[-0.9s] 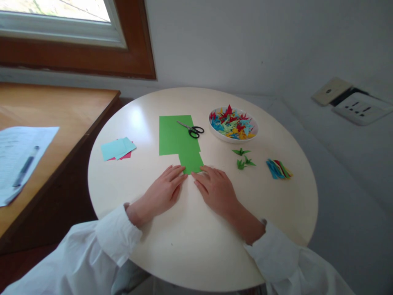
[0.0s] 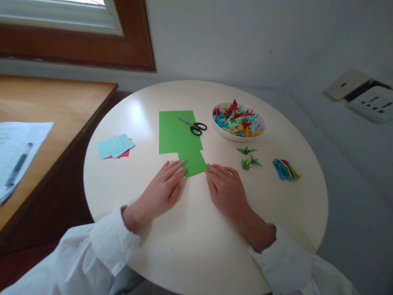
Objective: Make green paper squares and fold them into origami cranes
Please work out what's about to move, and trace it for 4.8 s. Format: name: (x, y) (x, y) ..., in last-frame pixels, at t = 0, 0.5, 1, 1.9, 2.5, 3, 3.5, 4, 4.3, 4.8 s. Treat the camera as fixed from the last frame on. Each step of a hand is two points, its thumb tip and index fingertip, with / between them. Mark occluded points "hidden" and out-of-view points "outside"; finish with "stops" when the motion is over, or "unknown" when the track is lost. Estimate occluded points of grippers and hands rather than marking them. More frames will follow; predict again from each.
long green paper strip: (192, 161) (192, 161) (192, 160) (199, 175) (198, 181) (199, 187) stops
left hand: (182, 182)/(190, 173) (185, 186)/(193, 178) (185, 186)/(192, 177) (187, 192)/(184, 197) stops
right hand: (208, 176)/(202, 172) (208, 175)/(202, 172) (199, 179)/(195, 177) (208, 164)/(213, 150) (200, 161)/(193, 160) (199, 177)/(199, 168) (203, 183)/(199, 167) (203, 183)/(197, 169) (202, 181)/(195, 168) (202, 181)/(195, 174)

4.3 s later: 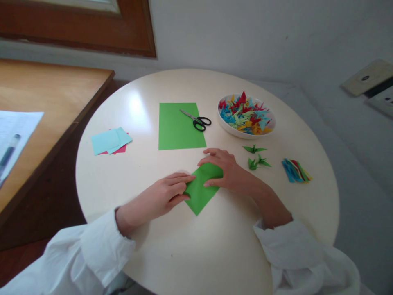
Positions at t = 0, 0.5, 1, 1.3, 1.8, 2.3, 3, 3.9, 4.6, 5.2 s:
left hand: (189, 195)/(186, 201) (189, 195)/(185, 201) (189, 195)/(185, 202) (189, 194)/(185, 201) (188, 194)/(183, 202) (182, 188)/(191, 188) (172, 206)/(185, 197) (183, 228)/(196, 213) (179, 235)/(198, 217) (181, 237)/(192, 207)
right hand: (204, 181)/(198, 167) (204, 181)/(197, 173) (204, 182)/(197, 174) (204, 181)/(197, 173) (206, 174)/(196, 174) (205, 176)/(196, 173) (204, 176)/(196, 173) (204, 177)/(196, 174) (206, 168)/(196, 163) (206, 176)/(204, 157)

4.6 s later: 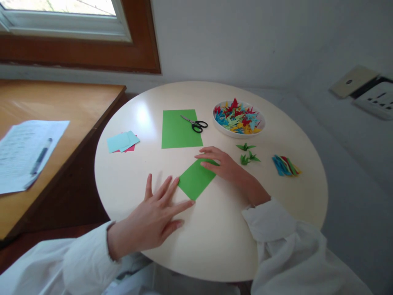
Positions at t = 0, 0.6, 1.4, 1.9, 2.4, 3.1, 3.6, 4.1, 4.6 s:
left hand: (178, 218)/(194, 203) (180, 221)/(189, 195) unknown
right hand: (202, 163)/(194, 159) (202, 170)/(201, 154) (197, 190)/(201, 154) (199, 165)/(226, 129) (202, 169)/(210, 130) (215, 162)/(218, 151) (217, 171)/(210, 159) (220, 173)/(212, 171) (221, 173)/(214, 167)

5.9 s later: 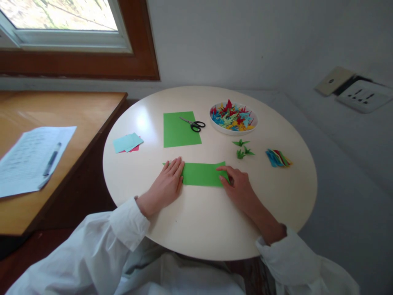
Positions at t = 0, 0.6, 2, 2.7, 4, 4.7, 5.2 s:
long green paper strip: (205, 174) (207, 174) hidden (178, 131) (181, 128) stops
small green paper square: (177, 172) (177, 172) (180, 170) (180, 170) (187, 168) (191, 168) (191, 168)
left hand: (182, 177)/(185, 163) (182, 178)/(185, 163) (176, 175)/(178, 163) (175, 174)/(177, 171) (182, 177)/(183, 180) (184, 178)/(187, 180) (182, 172)/(183, 176)

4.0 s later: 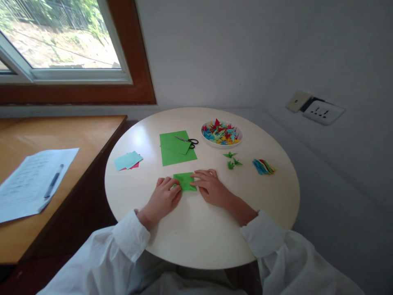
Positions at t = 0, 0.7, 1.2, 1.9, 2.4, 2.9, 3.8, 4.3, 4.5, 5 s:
left hand: (180, 190)/(181, 193) (182, 191)/(185, 193) (180, 185)/(181, 189) (180, 184)/(178, 191) (179, 183)/(178, 190) (179, 184)/(177, 190) (177, 185)/(187, 175) stops
right hand: (200, 186)/(189, 187) (195, 186)/(192, 189) (193, 180)/(195, 185) (190, 175)/(194, 181) stops

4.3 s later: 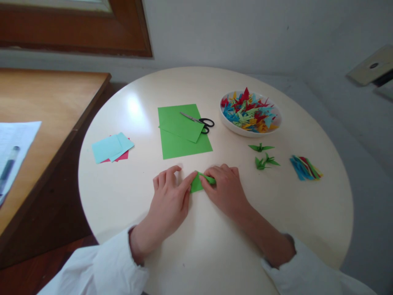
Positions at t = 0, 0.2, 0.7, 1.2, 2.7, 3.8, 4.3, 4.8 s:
small green paper square: (198, 182) (198, 181) (198, 181) (199, 181) (200, 181) (199, 181) (202, 181) (210, 184)
left hand: (184, 188)/(196, 173) (184, 188)/(196, 173) (184, 188)/(195, 173) (186, 187)/(194, 173) (185, 186)/(193, 171) (189, 177)/(191, 163) (189, 186)/(193, 183) (195, 180)/(198, 180)
right hand: (202, 175)/(205, 181) (203, 175)/(205, 182) (202, 175)/(205, 181) (198, 177)/(204, 180) (204, 198)/(198, 187) (199, 210)/(194, 187) (223, 193)/(216, 171) (231, 187)/(207, 177)

